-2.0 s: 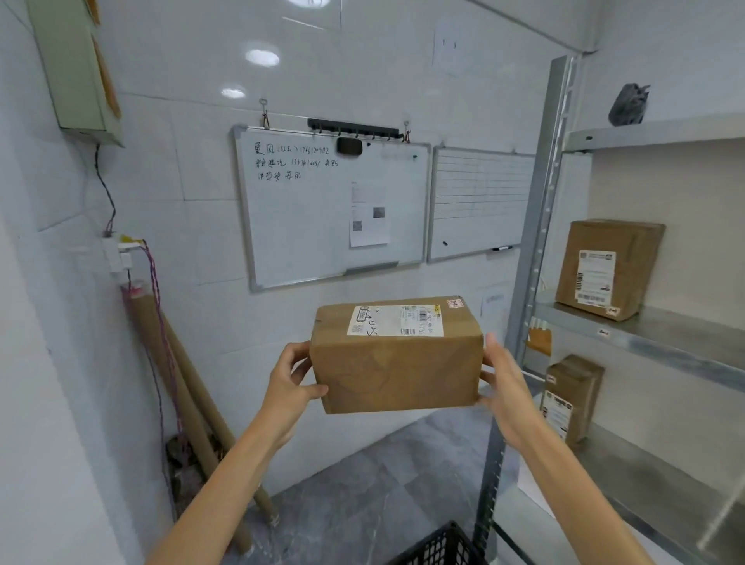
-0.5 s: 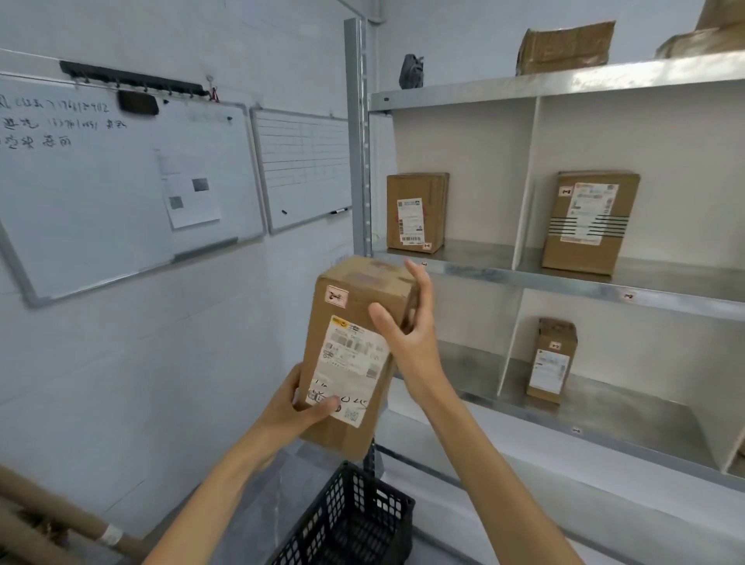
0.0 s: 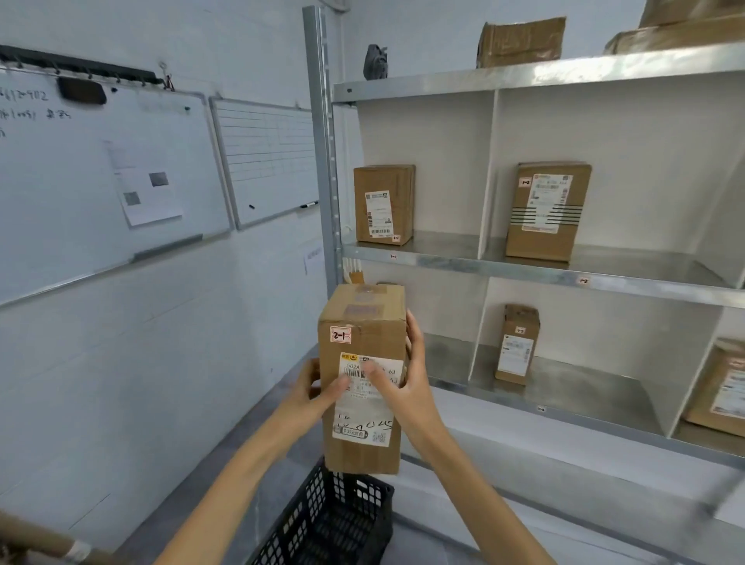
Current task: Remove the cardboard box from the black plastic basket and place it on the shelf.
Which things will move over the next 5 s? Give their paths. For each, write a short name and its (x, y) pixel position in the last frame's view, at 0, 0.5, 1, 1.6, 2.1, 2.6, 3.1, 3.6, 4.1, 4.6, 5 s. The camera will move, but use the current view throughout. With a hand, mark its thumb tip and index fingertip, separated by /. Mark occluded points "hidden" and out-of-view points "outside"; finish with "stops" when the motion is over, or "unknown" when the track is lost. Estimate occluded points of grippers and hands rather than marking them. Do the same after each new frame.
cardboard box with handwritten, yellow-cornered label: (364, 379) (434, 372) (442, 352) (434, 329) (443, 340) (444, 339) (443, 336) stops
left hand: (351, 376)/(343, 358) (414, 320)/(431, 331) (421, 313)/(441, 327) (420, 301)/(428, 312) (428, 314)/(434, 319) (428, 308)/(435, 311) (430, 304)/(437, 307) (427, 294)/(419, 297) (396, 325)/(398, 331) (237, 528)/(237, 533) outside
right hand: (361, 362)/(405, 310) (471, 323)/(466, 317) (473, 316)/(470, 312) (445, 302)/(454, 300) (452, 316)/(458, 312) (454, 311)/(459, 306) (455, 308)/(460, 304) (444, 301)/(463, 301) (417, 341)/(422, 322) (337, 506)/(328, 467) outside

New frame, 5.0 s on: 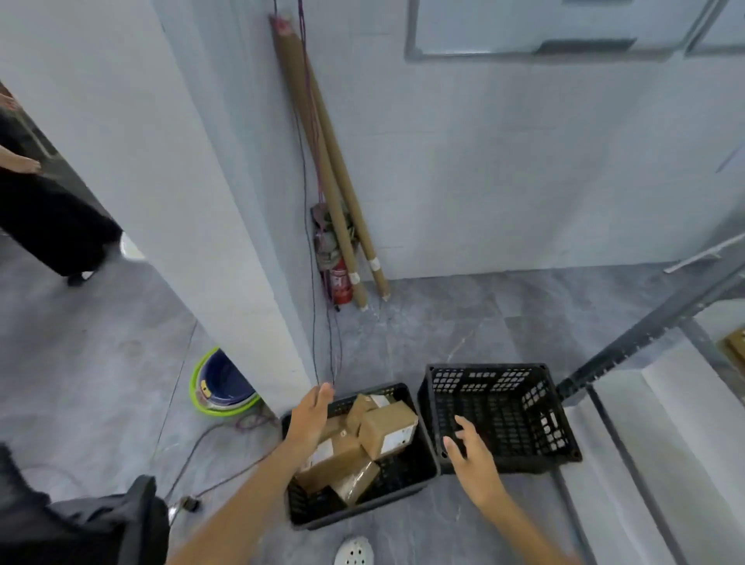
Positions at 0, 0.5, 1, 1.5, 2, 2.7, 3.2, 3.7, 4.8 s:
small cardboard box with large white label and 1-1 sticker: (388, 430) (388, 430) (388, 424) (390, 405) (392, 265) (342, 282) (697, 359) outside outside
left hand: (326, 383)/(336, 393) (339, 382)/(343, 390) (373, 417)/(363, 411) (377, 409)/(361, 402) (377, 281)/(347, 264) (302, 299)/(292, 262) (579, 352)/(535, 280) outside outside
right hand: (446, 437)/(457, 417) (425, 425)/(428, 436) (396, 421)/(393, 445) (396, 400)/(398, 409) (403, 282)/(428, 267) (387, 289)/(409, 251) (690, 368)/outside outside outside

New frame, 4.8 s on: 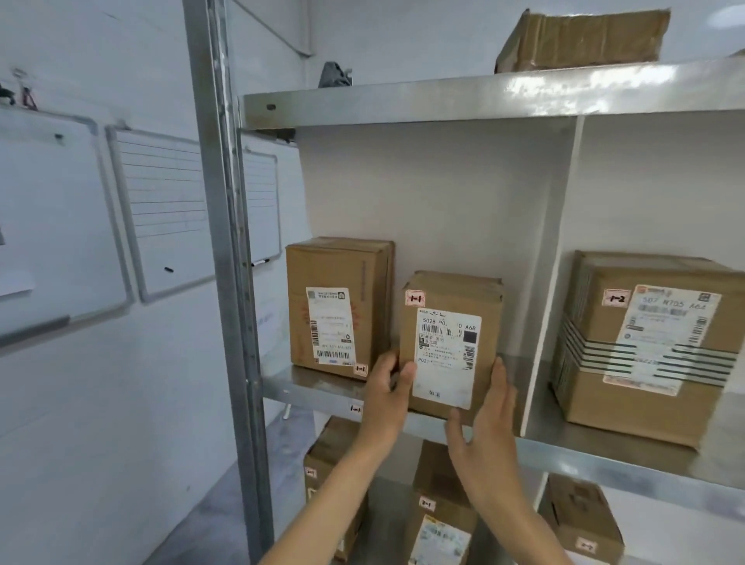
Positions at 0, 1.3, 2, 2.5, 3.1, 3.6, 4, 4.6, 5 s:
small cardboard box with large white label and 1-1 sticker: (449, 346) (455, 326) (464, 336) stops
left hand: (416, 361)/(420, 354) (418, 351)/(403, 330) (321, 501)/(339, 472) unknown
right hand: (447, 408)/(496, 356) (435, 382)/(487, 328) (384, 530)/(377, 458) unknown

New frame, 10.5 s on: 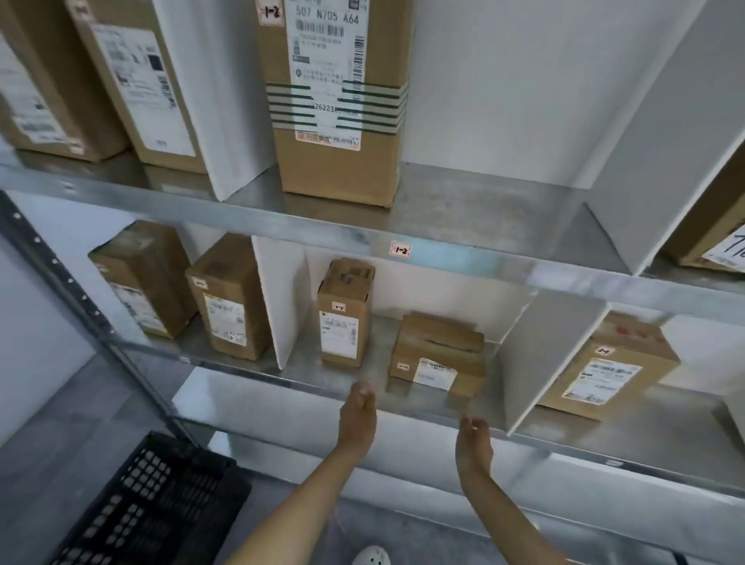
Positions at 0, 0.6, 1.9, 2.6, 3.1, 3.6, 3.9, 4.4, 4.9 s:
left hand: (369, 389)/(377, 393) outside outside outside outside unknown
right hand: (467, 414)/(459, 422) outside outside outside outside outside unknown

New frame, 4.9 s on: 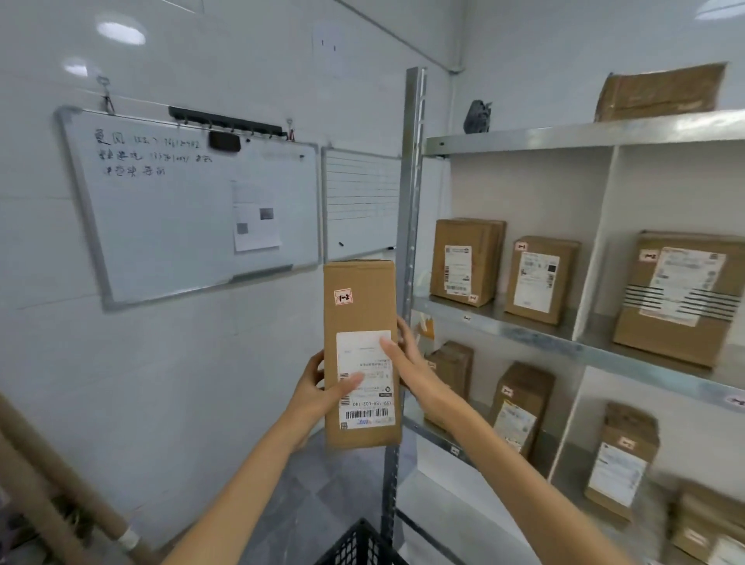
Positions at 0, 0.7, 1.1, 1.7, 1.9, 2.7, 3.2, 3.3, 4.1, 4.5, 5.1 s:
long cardboard box with white label and 1-2 sticker: (362, 354) (535, 419) outside outside outside outside outside outside hidden hidden hidden
left hand: (362, 376)/(339, 350) (502, 427)/(500, 405) (709, 441)/(696, 399) outside outside outside outside outside outside outside outside
right hand: (380, 338)/(391, 311) (554, 420)/(587, 390) outside outside outside outside outside outside outside outside outside

